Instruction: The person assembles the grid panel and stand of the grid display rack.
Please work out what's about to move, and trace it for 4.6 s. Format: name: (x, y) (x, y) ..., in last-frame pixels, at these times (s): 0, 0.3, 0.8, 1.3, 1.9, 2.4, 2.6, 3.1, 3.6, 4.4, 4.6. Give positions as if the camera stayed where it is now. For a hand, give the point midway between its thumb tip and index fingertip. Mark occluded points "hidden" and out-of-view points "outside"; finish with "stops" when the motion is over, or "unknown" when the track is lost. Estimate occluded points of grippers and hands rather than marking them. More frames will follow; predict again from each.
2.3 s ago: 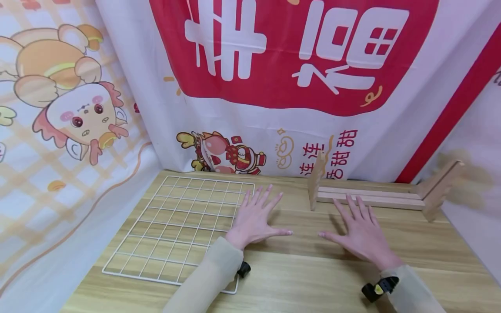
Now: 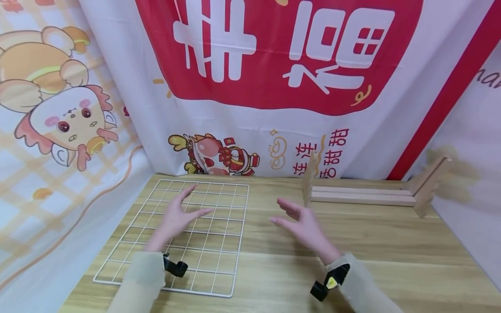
white wire grid panel: (184, 230) (184, 230) (184, 230) (184, 230) (185, 229) (193, 229) (198, 230) (199, 230) (202, 235) (202, 227) (202, 224)
left hand: (200, 195) (189, 199) (162, 197) (145, 202) (143, 208) (148, 208) (152, 208) (151, 213) (149, 215) (146, 206) (146, 202)
right hand: (271, 208) (261, 213) (246, 225) (241, 228) unknown

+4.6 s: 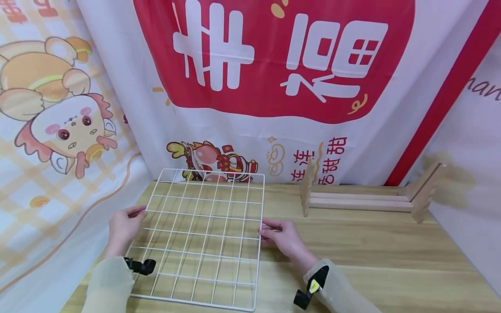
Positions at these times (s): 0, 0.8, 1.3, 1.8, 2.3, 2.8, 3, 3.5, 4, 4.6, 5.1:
white wire grid panel: (200, 230) (203, 219) (201, 208) (199, 201) (196, 197) (195, 196) (196, 196) (195, 196) (196, 195) (195, 196) (192, 200)
left hand: (144, 209) (140, 196) (134, 186) (127, 181) (120, 179) (118, 181) (117, 179) (135, 177) (154, 176) (153, 173) (149, 174)
right hand: (257, 225) (262, 215) (264, 207) stops

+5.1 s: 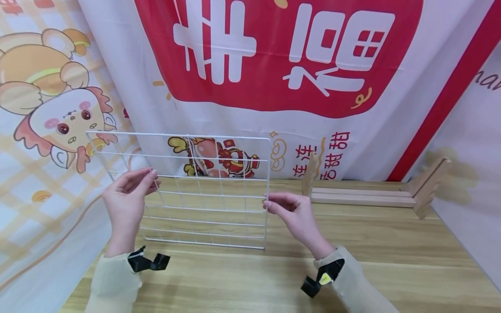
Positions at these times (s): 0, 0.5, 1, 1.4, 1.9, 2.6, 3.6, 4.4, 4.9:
right hand: (263, 200) (284, 199) (317, 197) (346, 188) (372, 187) (393, 187) (430, 197) (427, 189) (426, 185)

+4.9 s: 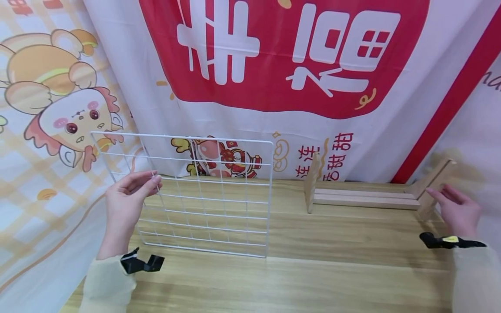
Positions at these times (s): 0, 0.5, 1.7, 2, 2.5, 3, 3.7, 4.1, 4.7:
wooden rack stand: (366, 199) (363, 201) (353, 205) (341, 206) (318, 210) (304, 214) (291, 216) (287, 217) (287, 216)
right hand: (431, 187) (433, 188) (423, 189) (408, 191) (385, 193) (373, 198) (358, 201) (353, 202) (353, 191)

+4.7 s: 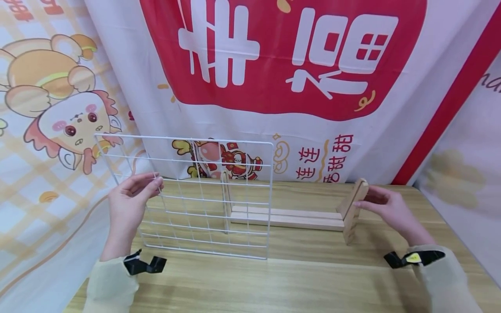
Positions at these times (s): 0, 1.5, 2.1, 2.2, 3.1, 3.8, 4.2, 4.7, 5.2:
white wire grid panel: (197, 201) (198, 200) (198, 199) (199, 199) (219, 203) (235, 205) (245, 207) (259, 200) (262, 178)
wooden rack stand: (287, 217) (279, 228) stops
left hand: (155, 176) (156, 175) (157, 174) (157, 174) (181, 174) (196, 173) (206, 170) (220, 155) (224, 133)
right hand: (353, 193) (346, 203) stops

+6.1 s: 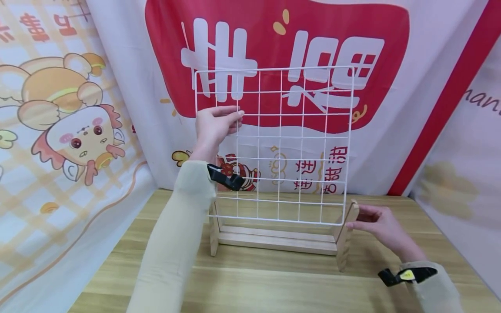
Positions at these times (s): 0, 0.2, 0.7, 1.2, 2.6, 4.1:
white wire grid panel: (273, 151) (277, 142) (285, 140) (291, 130) (289, 129) (286, 133)
left hand: (236, 107) (239, 102) (246, 95) (251, 83) (248, 84) (247, 90)

